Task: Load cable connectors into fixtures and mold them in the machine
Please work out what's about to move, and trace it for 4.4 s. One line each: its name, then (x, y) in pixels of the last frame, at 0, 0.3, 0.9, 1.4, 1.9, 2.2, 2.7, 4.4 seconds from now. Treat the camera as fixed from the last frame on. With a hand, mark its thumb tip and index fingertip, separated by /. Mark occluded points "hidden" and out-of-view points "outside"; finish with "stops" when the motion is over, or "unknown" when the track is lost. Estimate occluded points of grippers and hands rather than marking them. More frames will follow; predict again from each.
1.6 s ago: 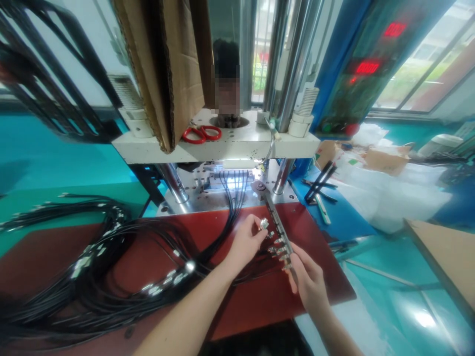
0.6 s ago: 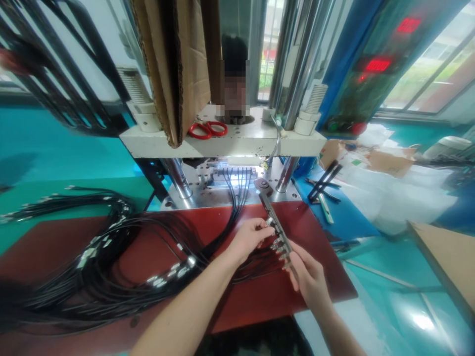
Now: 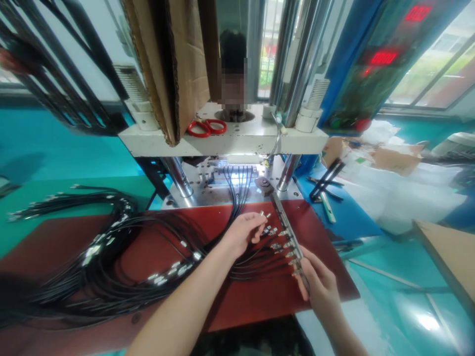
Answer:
metal fixture bar with connector pins: (288, 233) (285, 234) (281, 237) (282, 237) (279, 237) (295, 227) (291, 227) (291, 231)
bunch of black cables with metal connectors: (258, 265) (258, 265) (257, 267) (255, 267) (254, 268) (249, 257) stops
left hand: (268, 218)/(263, 226) (274, 229)/(266, 234) (274, 228)/(266, 234) (270, 222)/(264, 229) (271, 225)/(264, 232) (267, 216)/(263, 207) unknown
right hand: (302, 260)/(295, 246) (300, 261)/(292, 247) (293, 264)/(289, 246) (297, 264)/(290, 248) (296, 266)/(289, 248) (304, 247)/(300, 238) (303, 249)/(303, 245) (265, 153)/(261, 159)

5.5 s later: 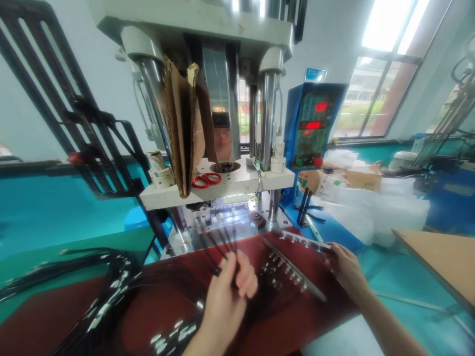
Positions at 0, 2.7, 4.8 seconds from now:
metal fixture bar with connector pins: (304, 240) (290, 246) (290, 246)
bunch of black cables with molded ends: (231, 263) (187, 259) hidden
left hand: (238, 253)/(243, 267) (176, 243)/(180, 248) outside/(27, 342)
right hand: (328, 243)/(326, 243) (263, 306)/(252, 299) unknown

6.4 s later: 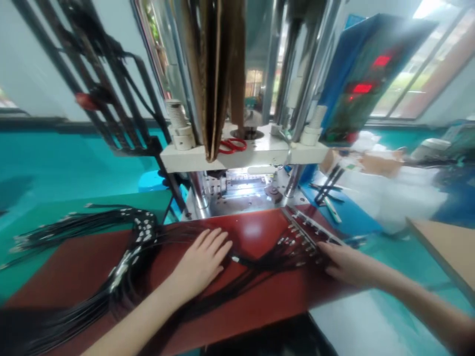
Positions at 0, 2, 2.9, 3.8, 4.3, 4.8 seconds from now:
metal fixture bar with connector pins: (304, 235) (249, 185) hidden hidden hidden hidden
bunch of black cables with metal connectors: (249, 271) (247, 207) (244, 209) stops
left hand: (225, 262)/(233, 244) (246, 206)/(241, 208) (238, 188)/(244, 185) (267, 185)/(266, 179) unknown
right hand: (329, 266)/(315, 249) (260, 187)/(253, 184) (261, 181)/(255, 181) (264, 184)/(258, 181) unknown

